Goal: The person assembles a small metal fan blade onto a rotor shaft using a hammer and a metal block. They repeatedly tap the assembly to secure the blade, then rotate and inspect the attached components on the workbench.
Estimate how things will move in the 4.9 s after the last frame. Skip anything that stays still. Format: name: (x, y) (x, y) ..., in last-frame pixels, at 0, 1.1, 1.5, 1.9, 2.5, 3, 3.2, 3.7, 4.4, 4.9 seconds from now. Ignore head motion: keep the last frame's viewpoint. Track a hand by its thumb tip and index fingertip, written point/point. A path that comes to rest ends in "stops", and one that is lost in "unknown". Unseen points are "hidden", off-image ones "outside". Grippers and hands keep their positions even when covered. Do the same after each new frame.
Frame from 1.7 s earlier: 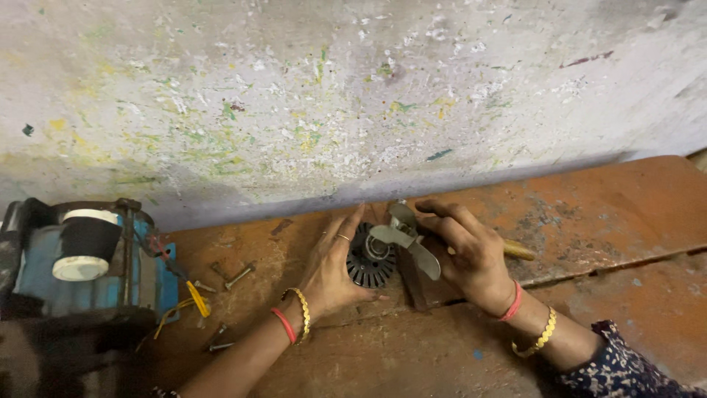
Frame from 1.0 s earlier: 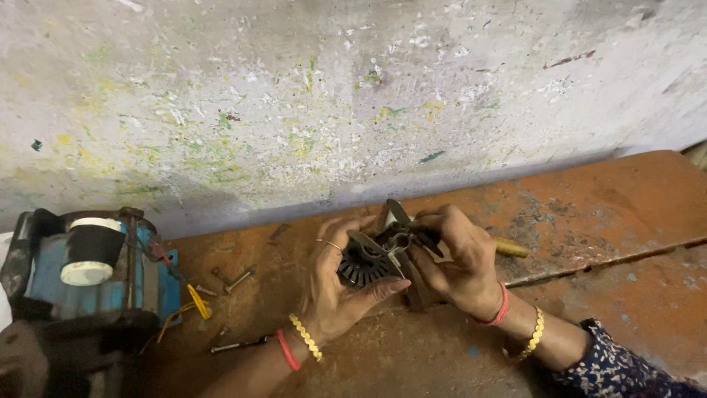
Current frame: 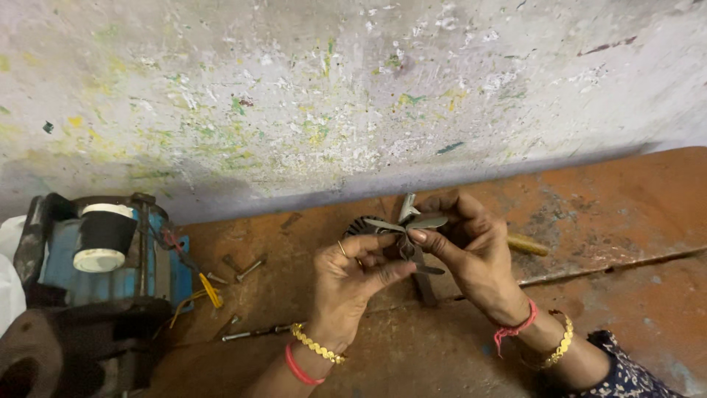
small grey metal fan blade: (405, 238) (402, 248) (403, 250) (402, 250) (401, 251) (400, 251) (401, 252) (401, 252) (400, 251) (396, 255)
left hand: (405, 268)/(400, 246) (403, 269)/(402, 256) (400, 269)/(398, 255) (400, 269)/(398, 254) (402, 272)/(397, 256) (401, 272)/(396, 255) (401, 271)/(396, 253) (400, 272)/(395, 254) (400, 271)/(396, 256) (406, 277)/(402, 260)
right hand: (418, 232)/(421, 207) (411, 245)/(425, 209) (411, 247)/(426, 211) (412, 246)/(421, 212) (413, 249)/(426, 212) (411, 252)/(424, 210) (411, 249)/(421, 210) (411, 250)/(421, 213) (412, 257)/(421, 212) (408, 252)/(401, 245)

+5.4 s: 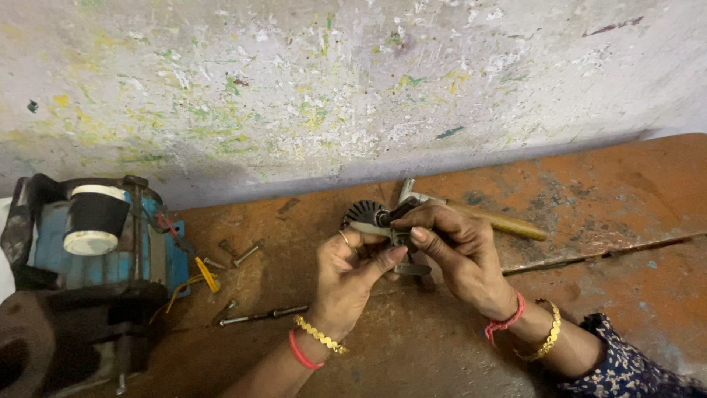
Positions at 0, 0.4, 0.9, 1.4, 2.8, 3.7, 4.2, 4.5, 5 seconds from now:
small grey metal fan blade: (398, 242) (380, 226) (384, 228) (388, 231) (387, 227) (395, 242) (424, 207) (412, 201) (406, 220)
dark slotted rotor with shaft and bearing: (368, 226) (368, 226) (368, 226) (368, 226) (368, 226) (368, 226) (368, 226) (379, 237) (380, 237)
left hand: (400, 251)/(398, 244) (378, 235)/(379, 228) (387, 245)/(385, 232) (390, 248)/(388, 237) (385, 245)/(386, 240) (361, 238)/(384, 237) (370, 241)/(385, 230) (402, 252)/(381, 196) (386, 241)/(391, 210)
right hand: (412, 233)/(400, 226) (413, 234)/(411, 202) (400, 259)/(403, 228) (401, 259)/(401, 215) (401, 260)/(393, 245) (397, 269)/(411, 202) (421, 231)/(434, 166) (412, 228)/(416, 155) (406, 254)/(391, 181)

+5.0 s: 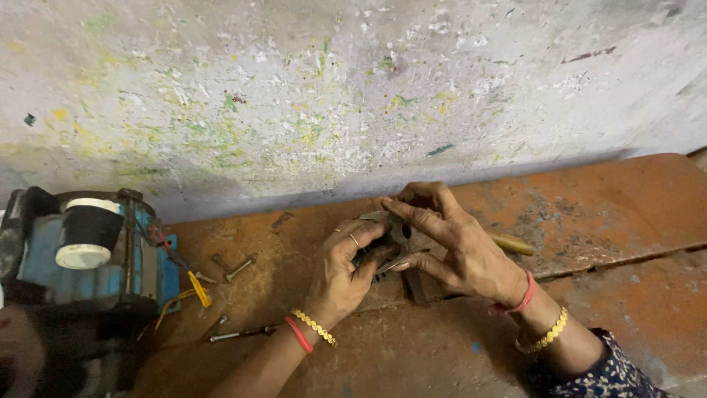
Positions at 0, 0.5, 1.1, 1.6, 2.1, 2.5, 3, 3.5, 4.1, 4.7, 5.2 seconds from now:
small grey metal fan blade: (399, 235) (399, 249) (396, 248) (398, 238) (395, 243) (398, 248) (405, 258) (399, 256) (397, 251) (400, 246) (407, 245)
left hand: (379, 256)/(385, 225) (378, 261)/(389, 241) (383, 258)/(391, 238) (372, 258)/(388, 235) (382, 257)/(387, 241) (382, 255)/(386, 243) (391, 311)/(370, 210) (384, 308)/(369, 213) (382, 297)/(357, 199) stops
right hand: (399, 268)/(386, 197) (404, 272)/(392, 211) (394, 274)/(398, 213) (385, 266)/(413, 215) (397, 282)/(391, 218) (390, 270)/(413, 230) (460, 224)/(439, 195) (449, 234)/(407, 214) (428, 278)/(426, 282) (454, 248)/(436, 243) (450, 231)/(430, 217)

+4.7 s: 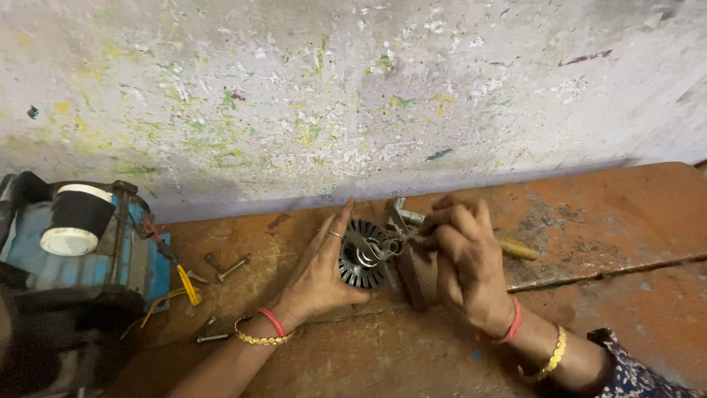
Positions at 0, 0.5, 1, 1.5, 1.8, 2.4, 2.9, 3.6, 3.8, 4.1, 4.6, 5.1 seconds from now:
left hand: (368, 295)/(348, 197) (370, 297)/(351, 198) (371, 294)/(347, 195) (383, 310)/(339, 188) (398, 287)/(371, 206) (379, 267)/(365, 217) (380, 268)/(365, 217) (379, 267)/(365, 216) (379, 267)/(367, 216) (385, 270)/(369, 217) stops
right hand: (445, 245)/(427, 239) (441, 227)/(420, 213) (420, 267)/(415, 257) (423, 238)/(423, 225) (404, 259)/(399, 217) (396, 283)/(386, 218) (394, 280)/(386, 219) (431, 241)/(419, 195) (412, 237)/(407, 206) (404, 232)/(401, 208) (401, 234)/(405, 205) (409, 234)/(405, 205)

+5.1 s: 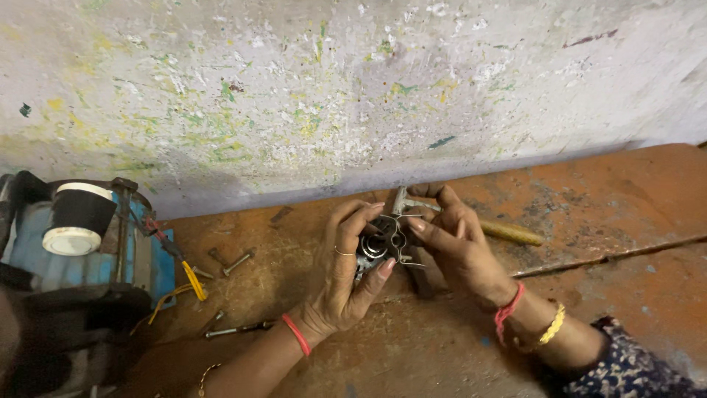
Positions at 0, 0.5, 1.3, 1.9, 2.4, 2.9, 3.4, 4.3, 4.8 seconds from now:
hammer with wooden handle: (471, 223) (471, 223) (471, 223) (472, 211) (480, 227) (487, 223) stops
left hand: (391, 262)/(375, 205) (390, 260)/(375, 203) (398, 275)/(360, 198) (412, 288)/(361, 205) (411, 275)/(368, 197) (411, 271)/(373, 198) stops
right hand: (414, 219)/(408, 189) (409, 253)/(397, 203) (432, 210)/(426, 186) (436, 203)/(446, 193) (442, 230)/(449, 227) (444, 234)/(460, 225) (440, 232)/(456, 224) (444, 226)/(465, 220) (439, 225)/(456, 221)

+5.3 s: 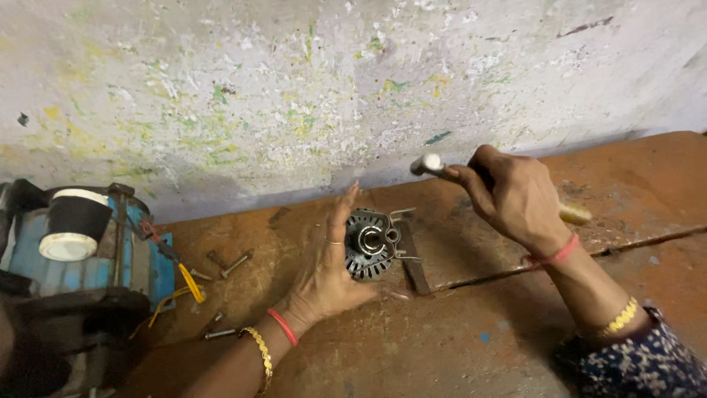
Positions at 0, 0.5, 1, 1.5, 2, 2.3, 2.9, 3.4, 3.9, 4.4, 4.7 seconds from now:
small grey metal fan blade: (390, 235) (370, 241) (388, 232) (390, 230) (391, 250) (392, 247) (394, 235) (398, 220) (388, 238) (369, 215) (367, 215)
dark slotted rotor with shaft and bearing: (369, 242) (357, 242) (363, 240) (332, 223) (336, 228) (336, 225) (335, 223) (338, 223) (329, 223) (320, 224) (316, 222)
hammer with wooden handle: (502, 191) (487, 201) (469, 219) (469, 221) (470, 221) (468, 217) (464, 218) (466, 226) stops
left hand: (401, 293)/(346, 188) (350, 268)/(341, 203) (352, 217)/(353, 218) (330, 208)/(314, 212) (334, 220)/(319, 184) (345, 214)/(331, 178) (338, 207)/(334, 190) (334, 203)/(328, 186) (334, 204)/(333, 193) (302, 198)/(312, 190) (297, 196)/(310, 190)
right hand: (457, 171)/(477, 182) (436, 193)/(461, 189) (424, 214)/(444, 199) (427, 223)/(441, 198) (434, 229)/(443, 193) (435, 230)/(445, 201) (434, 230)/(441, 203) (423, 222)/(411, 182) (398, 241)/(395, 206) (407, 182)/(404, 166) (396, 224)/(372, 195)

